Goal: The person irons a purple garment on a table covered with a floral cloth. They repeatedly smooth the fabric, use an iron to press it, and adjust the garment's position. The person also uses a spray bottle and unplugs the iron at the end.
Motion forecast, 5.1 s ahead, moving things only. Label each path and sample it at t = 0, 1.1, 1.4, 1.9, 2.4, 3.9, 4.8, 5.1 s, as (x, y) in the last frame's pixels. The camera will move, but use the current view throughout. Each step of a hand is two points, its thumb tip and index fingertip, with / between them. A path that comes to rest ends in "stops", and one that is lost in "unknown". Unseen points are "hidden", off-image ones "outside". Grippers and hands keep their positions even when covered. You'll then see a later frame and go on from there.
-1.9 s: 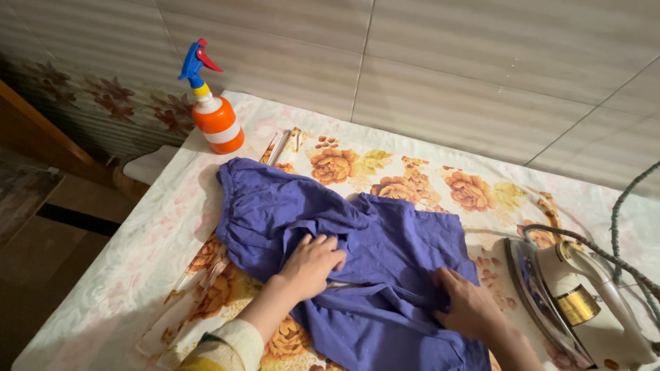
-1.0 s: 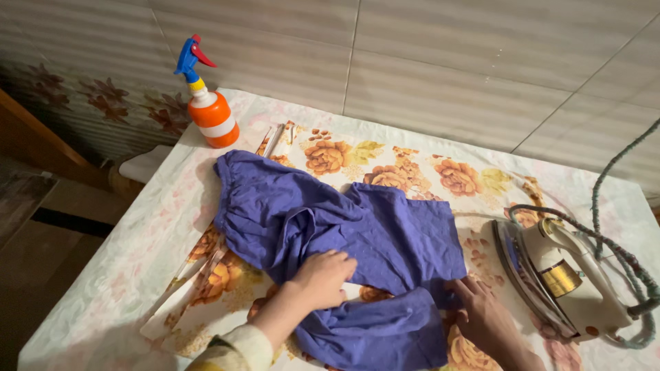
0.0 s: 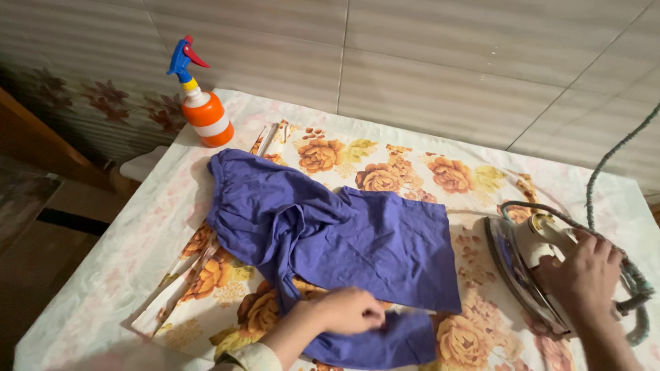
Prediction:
purple trousers: (328, 239) (320, 230) (321, 230) (310, 217) (302, 221) (324, 227) (314, 231) (320, 227)
cream and gold clothes iron: (547, 273) (483, 288) (468, 279) (452, 243) (425, 264) (393, 268) (366, 221) (372, 281)
left hand: (379, 325)/(379, 325) (357, 260)/(356, 259) (371, 221)/(375, 212) (353, 193)/(358, 182) (339, 203)/(348, 186) (311, 263)/(312, 250) (296, 245)/(292, 233) (299, 240)/(293, 230)
right hand: (544, 257)/(584, 235) (487, 265)/(491, 252) (470, 257)/(477, 252) (456, 221)/(463, 216) (426, 251)/(425, 241) (400, 263)/(390, 250) (368, 207)/(366, 202) (383, 274)/(376, 262)

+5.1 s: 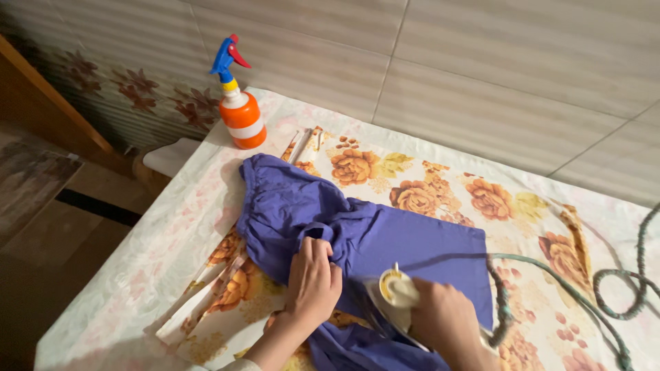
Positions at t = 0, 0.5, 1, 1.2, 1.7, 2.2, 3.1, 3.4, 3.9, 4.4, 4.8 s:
purple trousers: (353, 247) (360, 244) (360, 244) (360, 244) (360, 244) (359, 261) (400, 298) (400, 302) (402, 304) (402, 304) (407, 307)
cream and gold clothes iron: (412, 317) (495, 303) (534, 264) (547, 262) (559, 265) (571, 276) stops
left hand: (334, 264)/(328, 253) (364, 280)/(361, 265) (367, 288)/(366, 273) (366, 290)/(365, 275) (357, 308)/(363, 291) (375, 316)/(381, 317) (365, 298)/(384, 283) (366, 321)/(376, 317) (348, 309)/(359, 310) (336, 323)/(336, 325) (370, 307)/(371, 309)
right hand: (421, 308)/(413, 292) (500, 279)/(498, 268) (546, 239)/(553, 234) (560, 236)/(566, 235) (556, 257)/(577, 230) (458, 311)/(467, 277) outside outside (451, 365)/(456, 349) outside (567, 268)/(598, 250)

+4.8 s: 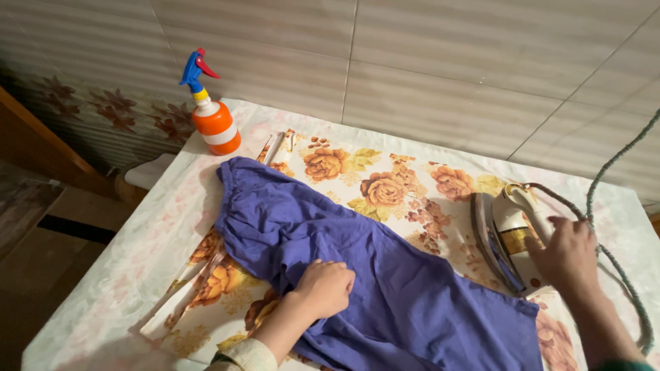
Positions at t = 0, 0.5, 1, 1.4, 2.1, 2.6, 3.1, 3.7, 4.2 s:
purple trousers: (369, 276) (377, 267) (370, 267) (335, 280) (335, 280) (335, 280) (335, 280) (314, 276) (323, 276)
cream and gold clothes iron: (518, 239) (520, 236) (514, 296) (483, 334) (482, 320) (433, 281) (386, 296) (377, 271) (361, 248)
left hand: (345, 289)/(346, 291) (347, 292)/(350, 294) (342, 296)/(347, 289) (328, 303)/(331, 307) (316, 298)/(325, 297) (310, 307)/(308, 306) (300, 300)/(300, 297) (289, 282)/(289, 285) (282, 276)/(286, 275)
right hand: (525, 240)/(550, 221) (525, 217)/(542, 210) (516, 278)/(523, 251) (488, 325)/(487, 293) (498, 297)/(501, 285) (448, 265)/(448, 255) (397, 279)/(392, 271) (388, 257)/(382, 244) (373, 231)/(368, 227)

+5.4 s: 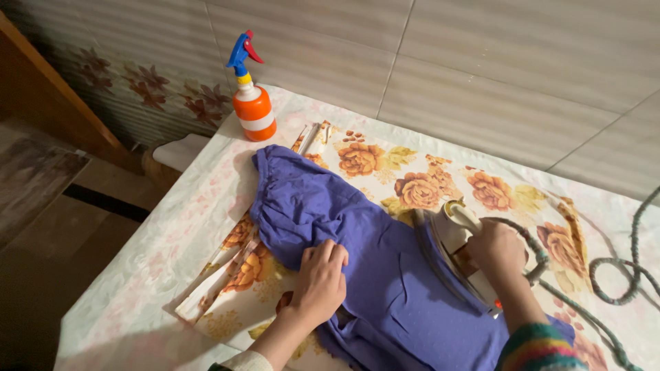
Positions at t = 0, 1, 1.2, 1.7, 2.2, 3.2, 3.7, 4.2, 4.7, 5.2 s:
purple trousers: (387, 273) (379, 264) (385, 278) (383, 290) (380, 289) (370, 268) (365, 286) (364, 311) (357, 306) (373, 290)
cream and gold clothes iron: (464, 258) (476, 218) stops
left hand: (340, 270)/(345, 263) (325, 269)/(327, 270) (311, 269)/(312, 272) (309, 281)/(317, 273) (286, 252)/(300, 229) (266, 224)/(278, 218) (271, 235)/(273, 222) (320, 278)/(336, 276) (283, 230)/(280, 204) (354, 312)/(366, 313)
right hand: (478, 237)/(477, 228) (383, 303)/(380, 295) (338, 328)/(337, 319) (335, 329)/(344, 328) outside (496, 321)/(491, 306) outside (421, 335)/(430, 297) (414, 346)/(431, 313) outside/(409, 344)

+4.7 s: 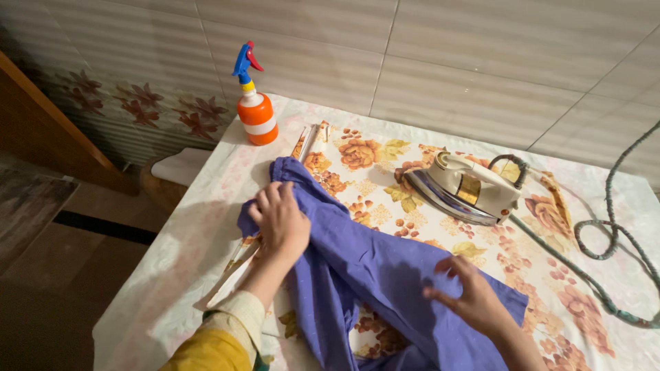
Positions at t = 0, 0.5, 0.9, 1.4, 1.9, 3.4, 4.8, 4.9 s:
purple trousers: (371, 266) (382, 257) (357, 239) (332, 245) (339, 239) (358, 248) (435, 251) (434, 251)
left hand: (299, 208)/(295, 185) (368, 275)/(379, 275) (337, 234)/(343, 216) (404, 251)/(408, 243) (417, 199)/(406, 196) (488, 247)/(494, 240) (272, 182)/(276, 187) (286, 190)/(289, 196)
right hand: (424, 297)/(435, 269) (436, 322)/(419, 298) (462, 281)/(456, 269) (432, 287)/(437, 278) (461, 292)/(451, 279) (530, 270)/(532, 261) (625, 269)/(625, 269) (616, 268)/(616, 266)

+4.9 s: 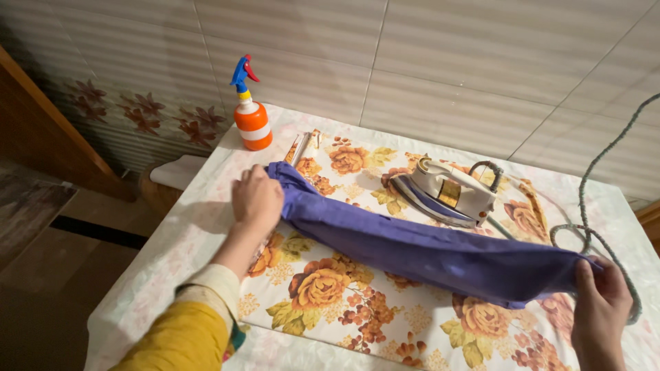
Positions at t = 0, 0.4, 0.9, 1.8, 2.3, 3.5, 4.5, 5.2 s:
purple trousers: (412, 247) (407, 256) (420, 254) (254, 230) outside outside outside outside
left hand: (275, 187)/(278, 193) (388, 264)/(396, 238) (327, 223)/(334, 214) (175, 204)/(156, 199) outside unknown
right hand: (584, 265)/(584, 264) (575, 261)/(573, 262) (622, 259)/(602, 267) (418, 266)/(404, 240) (313, 338)/(296, 333) outside outside outside

